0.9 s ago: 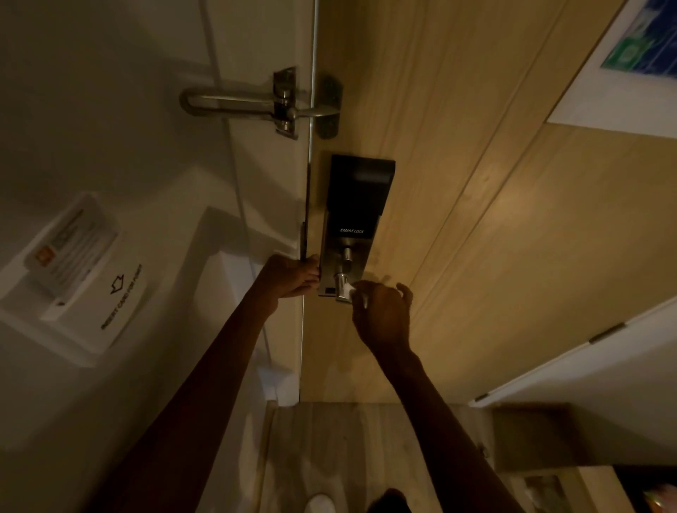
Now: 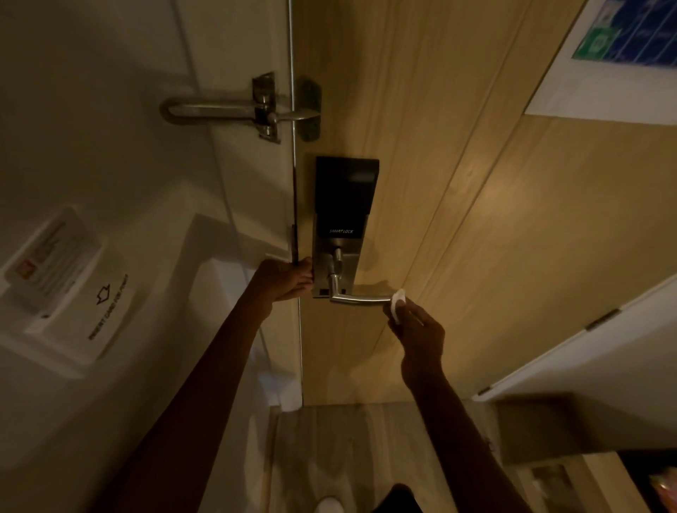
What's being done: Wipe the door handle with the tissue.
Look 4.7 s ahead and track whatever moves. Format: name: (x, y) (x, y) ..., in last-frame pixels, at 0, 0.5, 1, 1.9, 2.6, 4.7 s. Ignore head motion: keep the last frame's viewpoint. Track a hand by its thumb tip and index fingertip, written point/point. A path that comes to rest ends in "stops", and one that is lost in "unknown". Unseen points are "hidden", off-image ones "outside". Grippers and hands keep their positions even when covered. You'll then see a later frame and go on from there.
crumpled white tissue: (398, 304) (381, 307) (364, 311) (334, 283) (333, 289) (401, 299)

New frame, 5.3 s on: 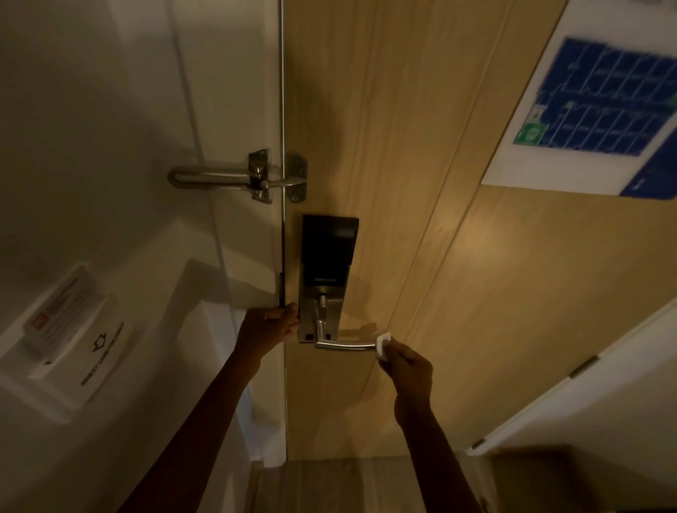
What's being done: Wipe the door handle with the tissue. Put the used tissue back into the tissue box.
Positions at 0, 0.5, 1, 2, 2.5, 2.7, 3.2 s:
crumpled white tissue: (383, 346) (379, 345) (395, 344) outside outside outside outside
left hand: (298, 307)/(301, 315) (300, 312)/(303, 321) (302, 334)/(303, 336) outside outside outside outside
right hand: (386, 345)/(386, 341) (381, 343)/(383, 338) (401, 343)/(398, 339) outside outside outside outside

